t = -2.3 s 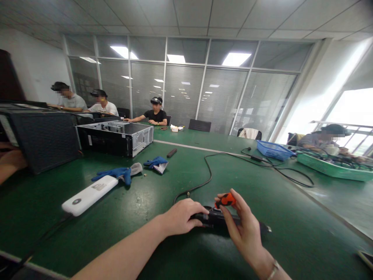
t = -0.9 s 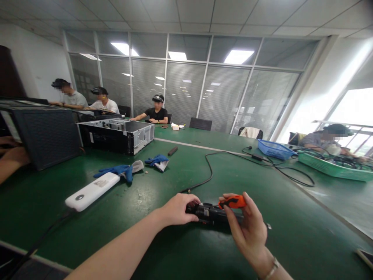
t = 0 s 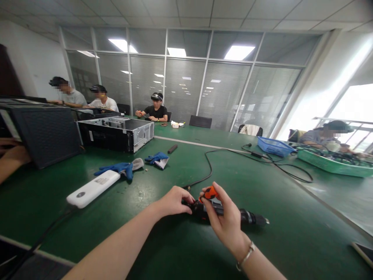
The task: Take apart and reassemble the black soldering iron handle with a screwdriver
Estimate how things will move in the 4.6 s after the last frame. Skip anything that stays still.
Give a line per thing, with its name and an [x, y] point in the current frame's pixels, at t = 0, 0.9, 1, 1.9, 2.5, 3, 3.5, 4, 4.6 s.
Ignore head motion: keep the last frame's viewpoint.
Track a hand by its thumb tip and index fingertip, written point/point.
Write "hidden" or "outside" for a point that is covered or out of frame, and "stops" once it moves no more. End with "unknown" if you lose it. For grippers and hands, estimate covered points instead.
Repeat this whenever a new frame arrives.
orange and black screwdriver: [206, 195] [197, 198] [197, 199] [199, 200] [196, 200] [199, 198] [198, 196] [205, 212] [201, 247]
left hand: [192, 216]/[195, 208] [194, 208]/[195, 208] [193, 207]/[194, 208] [193, 207]/[194, 209] [193, 208]/[194, 208] [192, 208]/[194, 209] [193, 208]/[194, 209] [191, 208]/[194, 209] [197, 221]/[200, 201]
right hand: [208, 201]/[212, 184] [202, 205]/[196, 189] [200, 205]/[196, 189] [201, 203]/[197, 192] [199, 206]/[193, 192] [200, 203]/[197, 190] [201, 204]/[197, 189] [202, 217]/[205, 199] [207, 252]/[192, 240]

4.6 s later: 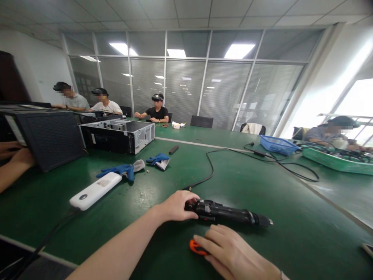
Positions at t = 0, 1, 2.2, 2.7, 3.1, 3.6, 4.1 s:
orange and black screwdriver: [203, 250] [216, 252] stops
black corded soldering iron: [226, 214] [227, 210] [318, 209] [314, 207] [315, 201] [318, 212] [318, 212]
black handle cover shell: [214, 208] [216, 204] [302, 195] [299, 194] [300, 191] [278, 194] [230, 195]
left hand: [198, 222]/[201, 202] [196, 216]/[201, 197] [194, 210]/[198, 205] [194, 211]/[198, 207] [194, 211]/[198, 207] [194, 211]/[198, 208] [195, 207]/[199, 191]
right hand: [209, 255]/[194, 242] [248, 220]/[240, 206] [313, 209]/[321, 218] [309, 206]/[315, 212] [312, 203]/[315, 207] [284, 203]/[289, 204] [243, 205]/[239, 197]

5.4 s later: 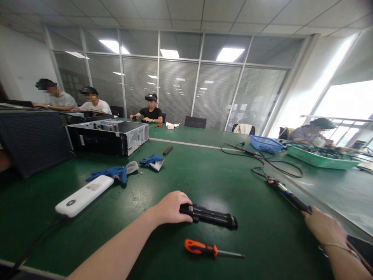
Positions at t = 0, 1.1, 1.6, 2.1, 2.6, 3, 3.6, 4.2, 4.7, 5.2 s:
orange and black screwdriver: [210, 250] [210, 250] [210, 250] [210, 250] [210, 250] [210, 250] [210, 250] [205, 248] [217, 203] [210, 205]
black corded soldering iron: [303, 208] [223, 204] [218, 203] [216, 204] [215, 203] [215, 203] [215, 206] [211, 205] [212, 208] [209, 210]
black handle cover shell: [209, 215] [213, 211] [210, 199] [208, 199] [207, 198] [208, 197] [208, 200] [205, 200] [205, 202] [203, 203]
left hand: [193, 225]/[194, 207] [194, 217]/[197, 201] [193, 204]/[194, 189] [188, 201]/[193, 192] [187, 198]/[193, 189] [188, 197]/[193, 188] [188, 206]/[191, 194] [189, 208]/[195, 195] [197, 213]/[202, 198] [196, 213]/[202, 199]
right hand: [300, 207]/[300, 210] [232, 206]/[224, 197] [226, 209]/[220, 193] [225, 210]/[218, 196] [224, 210]/[217, 196] [223, 207]/[217, 196] [222, 210]/[218, 199] [210, 257]/[206, 249] [218, 209]/[232, 190] [210, 211]/[212, 198]

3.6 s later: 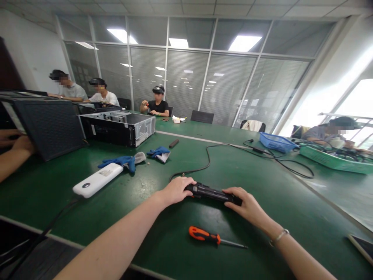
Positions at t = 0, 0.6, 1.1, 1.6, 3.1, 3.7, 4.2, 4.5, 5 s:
orange and black screwdriver: [213, 238] [208, 235] [222, 195] [215, 197] [216, 202] [227, 191] [214, 179] [219, 178] [221, 178]
black corded soldering iron: [220, 198] [217, 197] [216, 199] [215, 201] [223, 208] stops
black handle cover shell: [212, 192] [209, 192] [210, 194] [207, 195] [209, 201] [215, 201] stops
left hand: [192, 196]/[196, 185] [194, 198]/[199, 186] [201, 203]/[207, 190] [200, 203]/[206, 191] [203, 210]/[210, 195] [202, 210]/[209, 193] stops
right hand: [226, 202]/[223, 192] [213, 243]/[209, 236] [223, 201]/[239, 183] [215, 202]/[218, 190] [218, 207]/[224, 193] [230, 198]/[247, 182] [214, 179]/[219, 162] [218, 178]/[227, 161] [221, 177]/[230, 161]

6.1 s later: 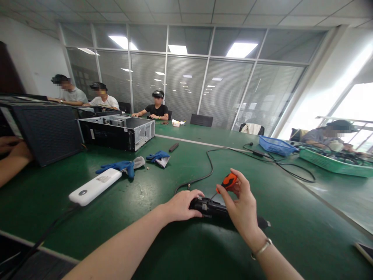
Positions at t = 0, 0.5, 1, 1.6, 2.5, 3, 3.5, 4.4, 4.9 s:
orange and black screwdriver: [223, 187] [221, 184] [222, 187] [205, 202] [194, 201] [195, 199] [197, 202] [195, 203] [211, 212]
black corded soldering iron: [225, 213] [223, 213] [222, 213] [236, 218] [230, 214] [228, 214] [231, 216] [231, 215] [241, 217]
left hand: [202, 219]/[205, 199] [202, 220]/[206, 198] [202, 220]/[205, 198] [201, 218]/[206, 194] [200, 213]/[203, 207] stops
right hand: [220, 186]/[230, 170] [220, 188]/[231, 170] [220, 190]/[230, 170] [204, 209]/[204, 199] [201, 207]/[192, 193] [198, 206]/[193, 192] [199, 206]/[194, 195] [200, 206]/[191, 195] [209, 219]/[202, 204]

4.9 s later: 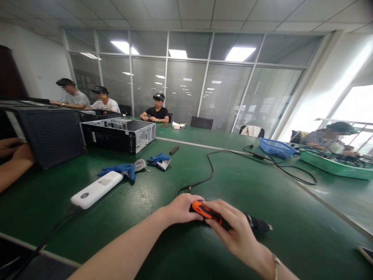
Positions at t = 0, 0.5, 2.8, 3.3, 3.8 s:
orange and black screwdriver: [212, 215] [213, 245] stops
black corded soldering iron: [242, 220] [231, 215] [319, 212] [316, 213] [316, 213]
black handle cover shell: hidden [217, 210] [305, 198] [287, 197] [265, 193]
left hand: [204, 219]/[206, 209] [204, 222]/[207, 202] [198, 212]/[202, 208] stops
right hand: [211, 222]/[203, 207] [211, 254]/[199, 235] [313, 212]/[323, 218] [294, 207]/[300, 213] [275, 204]/[276, 204]

